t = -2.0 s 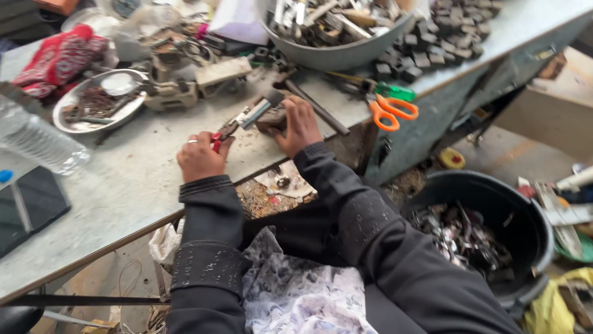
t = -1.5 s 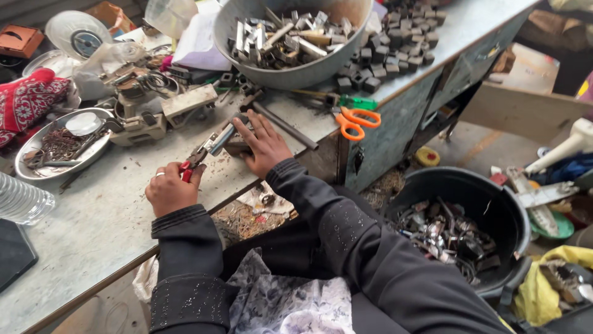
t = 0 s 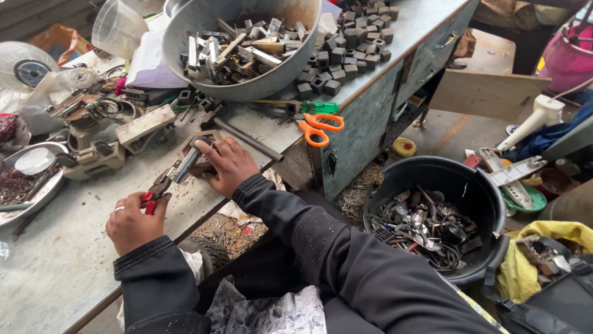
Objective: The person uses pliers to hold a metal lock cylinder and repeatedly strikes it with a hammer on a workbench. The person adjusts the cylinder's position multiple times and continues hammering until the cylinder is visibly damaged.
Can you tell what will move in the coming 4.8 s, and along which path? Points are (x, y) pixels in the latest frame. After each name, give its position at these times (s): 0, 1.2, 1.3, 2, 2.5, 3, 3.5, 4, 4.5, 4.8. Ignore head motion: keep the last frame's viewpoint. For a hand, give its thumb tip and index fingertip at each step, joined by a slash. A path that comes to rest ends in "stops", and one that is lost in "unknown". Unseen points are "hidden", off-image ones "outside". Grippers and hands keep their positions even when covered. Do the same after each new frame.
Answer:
right hand: (208, 176)/(199, 140) (210, 174)/(204, 146) (211, 176)/(202, 150) (210, 167)/(191, 146) (211, 177)/(208, 132) (213, 176)/(213, 145) (214, 170)/(221, 141) (220, 172)/(221, 138) (219, 173)/(210, 140) (202, 178)/(191, 142)

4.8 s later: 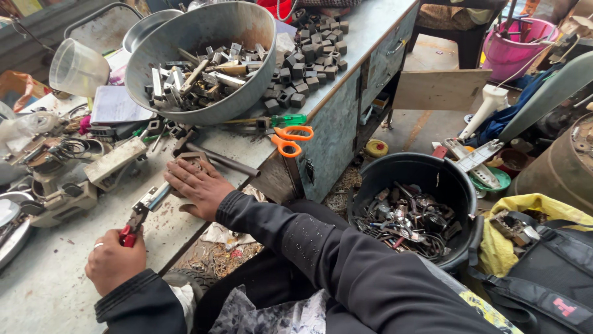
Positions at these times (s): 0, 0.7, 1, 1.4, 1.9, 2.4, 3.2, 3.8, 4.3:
claw hammer with dark handle: (218, 159) (218, 159) (218, 159) (222, 163) (241, 160) (254, 114) (303, 99) (241, 192) (252, 201)
metal lock cylinder with dark square end: (159, 195) (162, 201) (165, 195) (161, 195) (166, 190) (166, 192) (168, 187) (164, 189) (164, 192)
left hand: (140, 230)/(124, 241) (130, 244)/(125, 248) (134, 240)/(120, 247) (137, 236)/(120, 244) (138, 235)/(122, 242) (136, 237)/(120, 242) (136, 236)/(121, 239) (130, 230)/(124, 241) (135, 237)/(122, 243)
right hand: (182, 208)/(165, 174) (227, 185)/(216, 175) (242, 183)/(234, 172) (246, 180)/(245, 162) (264, 183)/(260, 170) (269, 177)/(271, 142) (237, 178)/(232, 133) (258, 223)/(252, 194) (266, 229)/(262, 215)

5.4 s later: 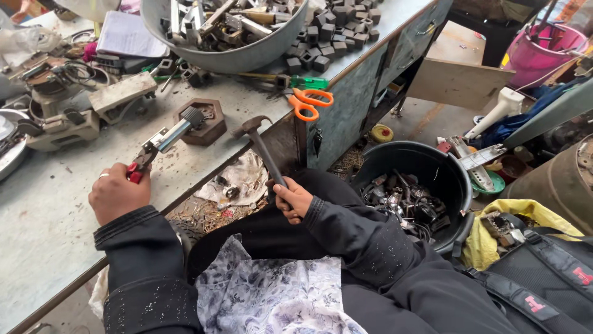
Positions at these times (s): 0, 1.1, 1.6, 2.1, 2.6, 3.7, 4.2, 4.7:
claw hammer with dark handle: (266, 157) (290, 175) (270, 173) (245, 170) (242, 163) (253, 154) (193, 220) (261, 127)
metal lock cylinder with dark square end: (175, 133) (168, 129) (168, 129) (169, 135) (173, 137) (181, 132) (187, 136) (176, 138)
left hand: (148, 167)/(128, 177) (145, 166)/(123, 180) (146, 164)/(125, 179) (147, 170)/(125, 181) (149, 171)/(128, 178) (139, 178)/(130, 184) (147, 177)/(134, 181) (139, 169)/(129, 183)
right hand: (277, 185)/(270, 184) (303, 204)/(295, 202) (283, 201)/(281, 200) (260, 188)/(250, 200) (248, 185)/(240, 200) (263, 189)/(258, 191) (252, 213)/(222, 202) (280, 158)/(276, 143)

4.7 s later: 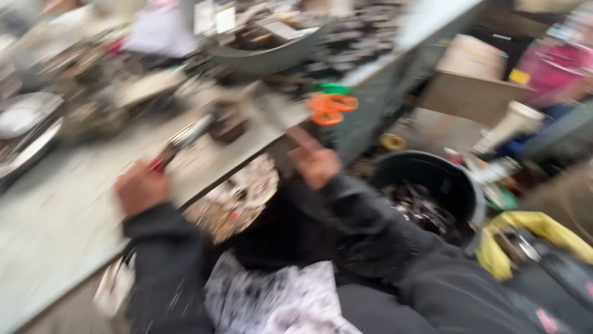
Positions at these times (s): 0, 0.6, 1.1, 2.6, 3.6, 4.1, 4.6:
left hand: (159, 159)/(149, 173) (161, 169)/(148, 175) stops

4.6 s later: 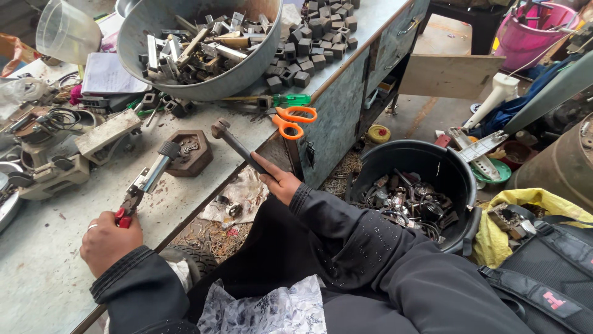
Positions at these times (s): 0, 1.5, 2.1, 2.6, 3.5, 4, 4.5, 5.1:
red-handled pliers: (128, 208) (134, 204) (137, 202) (143, 182) (130, 199) (118, 173) (128, 153) (126, 148)
claw hammer with dark handle: (243, 152) (174, 236) (170, 251) (169, 217) (234, 134) (210, 142) (225, 166) (212, 135)
metal lock cylinder with dark square end: (157, 169) (165, 168) (172, 165) (177, 153) (169, 159) (161, 142) (175, 149) (172, 141)
left hand: (132, 214)/(118, 227) (123, 216)/(116, 221) (131, 214)/(121, 220) (130, 211)/(121, 217) (126, 213)/(115, 218) (118, 181)/(106, 183) (132, 162)/(121, 162) (129, 160)/(118, 161)
right hand: (261, 179)/(255, 152) (236, 227)/(200, 221) (232, 228)/(196, 226) (227, 211)/(192, 200) (260, 167)/(252, 139) (236, 170)/(224, 147) (248, 192)/(237, 171) (236, 179)/(232, 141)

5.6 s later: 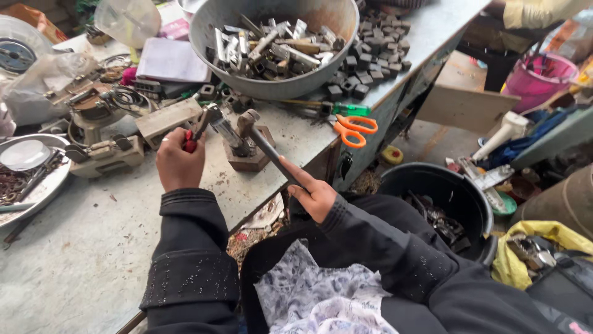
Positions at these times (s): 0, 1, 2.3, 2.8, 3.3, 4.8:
red-handled pliers: (196, 133) (190, 135) (178, 131) (170, 129) (169, 136) (203, 144)
claw hammer with dark handle: (271, 153) (255, 145) (269, 135) (239, 125) (253, 117) (253, 117)
metal lock cylinder with dark square end: (229, 133) (229, 135) hidden (257, 116) (260, 117) (287, 151)
left hand: (202, 134)/(189, 141) (193, 140)/(181, 145) (190, 132)/(182, 140) (184, 126)/(177, 138) (186, 128)/(180, 130) (199, 130)/(165, 104)
right hand: (289, 185)/(284, 152) (321, 164)/(313, 136) (302, 152)/(289, 131) (269, 120)/(262, 114) (277, 121)/(276, 111) (267, 167)/(272, 146)

